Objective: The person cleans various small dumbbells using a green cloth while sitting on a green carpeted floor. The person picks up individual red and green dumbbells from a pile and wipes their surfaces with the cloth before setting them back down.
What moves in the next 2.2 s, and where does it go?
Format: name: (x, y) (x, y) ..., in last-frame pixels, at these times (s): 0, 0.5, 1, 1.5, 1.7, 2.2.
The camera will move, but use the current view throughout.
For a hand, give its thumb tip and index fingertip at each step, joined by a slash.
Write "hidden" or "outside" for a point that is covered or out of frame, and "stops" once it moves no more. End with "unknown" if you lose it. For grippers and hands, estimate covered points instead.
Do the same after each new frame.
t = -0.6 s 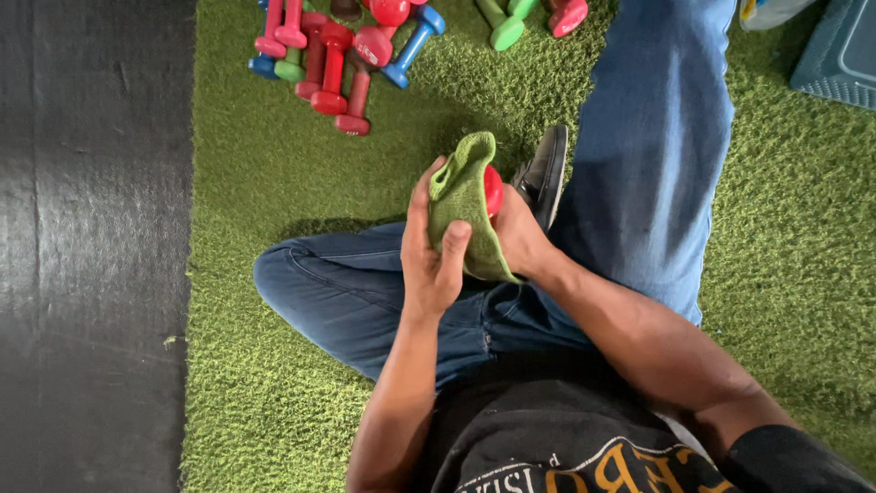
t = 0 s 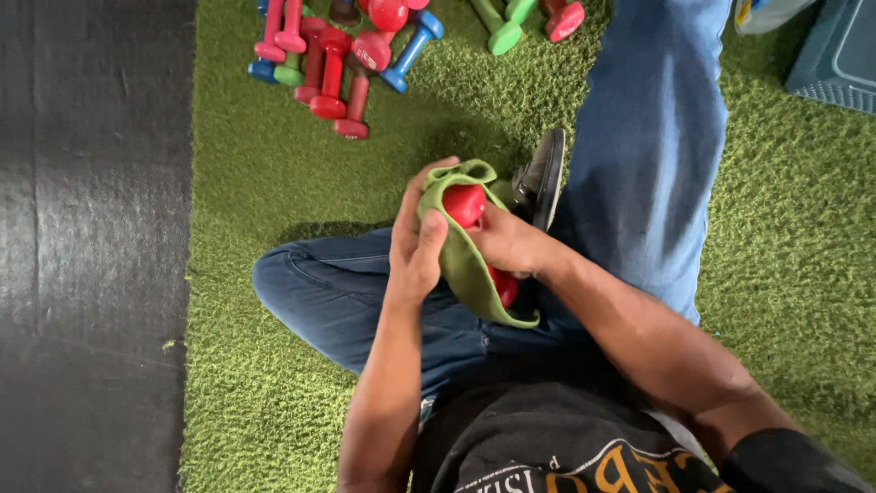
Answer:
red dumbbell: (482, 244) (448, 212) (407, 204) (410, 205) stops
green cloth: (463, 253) (443, 229) (405, 232) (419, 246) (425, 241) (421, 228)
left hand: (439, 222)/(450, 168) (407, 210)/(408, 169) (339, 205)/(342, 170) (387, 199)/(355, 181) (351, 199)/(367, 176) (337, 199)/(350, 144)
right hand: (445, 241)/(445, 237) (433, 236)/(440, 240) (425, 242)/(412, 224) (429, 235)/(425, 245) (430, 238)/(428, 239) (434, 230)/(430, 241)

